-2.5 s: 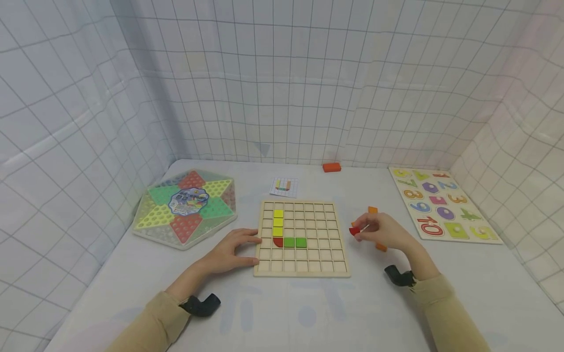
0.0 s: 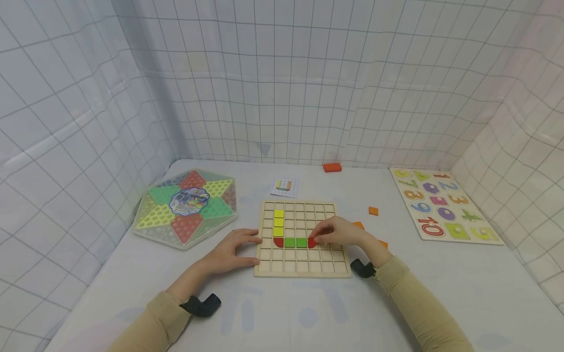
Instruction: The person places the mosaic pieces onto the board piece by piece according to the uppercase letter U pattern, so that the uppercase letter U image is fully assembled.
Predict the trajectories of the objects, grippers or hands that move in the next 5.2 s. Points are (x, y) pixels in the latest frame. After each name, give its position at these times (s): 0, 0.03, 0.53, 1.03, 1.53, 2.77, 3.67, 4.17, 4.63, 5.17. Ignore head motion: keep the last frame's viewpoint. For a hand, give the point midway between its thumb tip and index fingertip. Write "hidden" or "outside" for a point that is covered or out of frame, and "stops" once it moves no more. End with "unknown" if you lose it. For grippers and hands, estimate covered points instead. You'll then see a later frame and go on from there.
right hand: (304, 239) (304, 239) (303, 239) (303, 240) (303, 242) (335, 223) (341, 221) (343, 222) (346, 223) (348, 224)

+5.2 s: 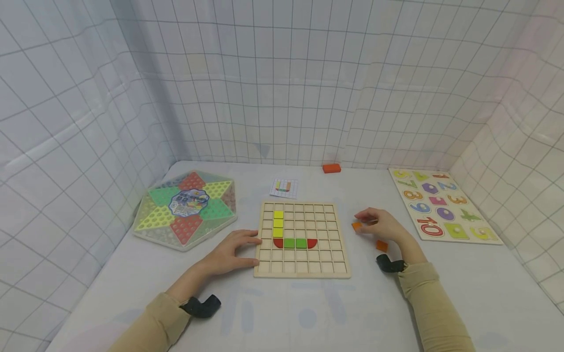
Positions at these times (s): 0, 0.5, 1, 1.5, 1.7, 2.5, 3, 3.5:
orange square tile: (357, 226) (358, 227) (357, 226) (356, 225) (356, 224) (349, 215) (334, 214) (323, 218)
right hand: (347, 224) (348, 226) (349, 226) (349, 226) (349, 225) (341, 217) (327, 215) (316, 219)

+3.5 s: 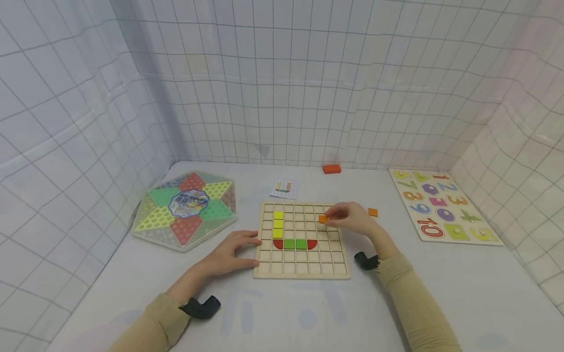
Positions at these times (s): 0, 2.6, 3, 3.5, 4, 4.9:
orange square tile: (323, 219) (312, 234) stops
right hand: (316, 220) (305, 232) (309, 226) (323, 219) (346, 221) (360, 234)

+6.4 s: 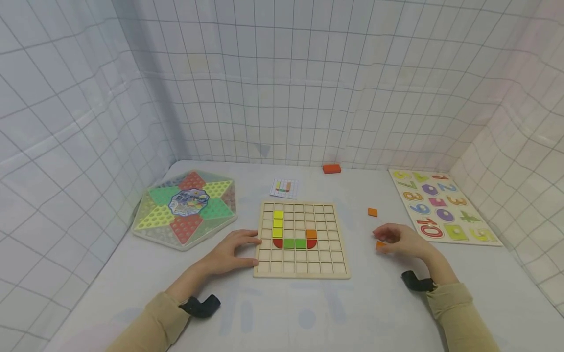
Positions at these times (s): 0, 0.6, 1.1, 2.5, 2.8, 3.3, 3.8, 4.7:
orange square tile: (381, 245) (381, 245) (381, 244) (364, 233) (353, 227) (329, 220) (313, 216) (311, 219)
right hand: (366, 243) (367, 243) (367, 243) (353, 234) (342, 228) (318, 221) (302, 217) (299, 220)

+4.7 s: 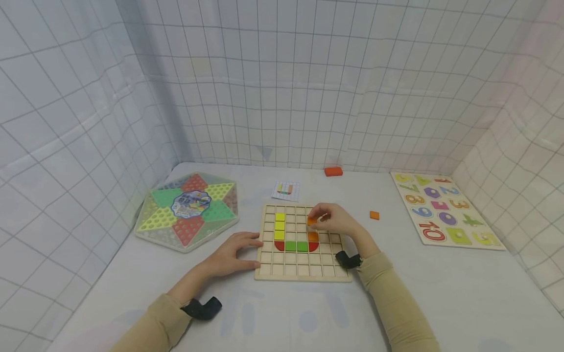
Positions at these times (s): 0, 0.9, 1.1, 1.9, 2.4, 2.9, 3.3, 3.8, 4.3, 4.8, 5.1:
right hand: (301, 223) (300, 225) (300, 225) (299, 225) (299, 226) (299, 226) (299, 224) (307, 212) (329, 202) (351, 201) (357, 202)

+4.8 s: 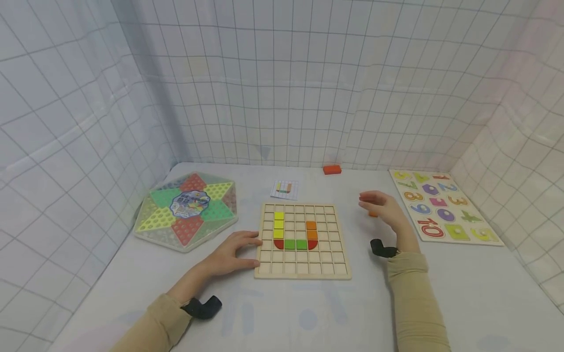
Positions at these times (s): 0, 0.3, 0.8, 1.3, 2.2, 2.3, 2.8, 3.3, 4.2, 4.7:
right hand: (350, 199) (356, 200) (359, 200) (359, 202) (360, 204) (361, 204) (361, 206) (362, 207) (364, 210) (363, 212)

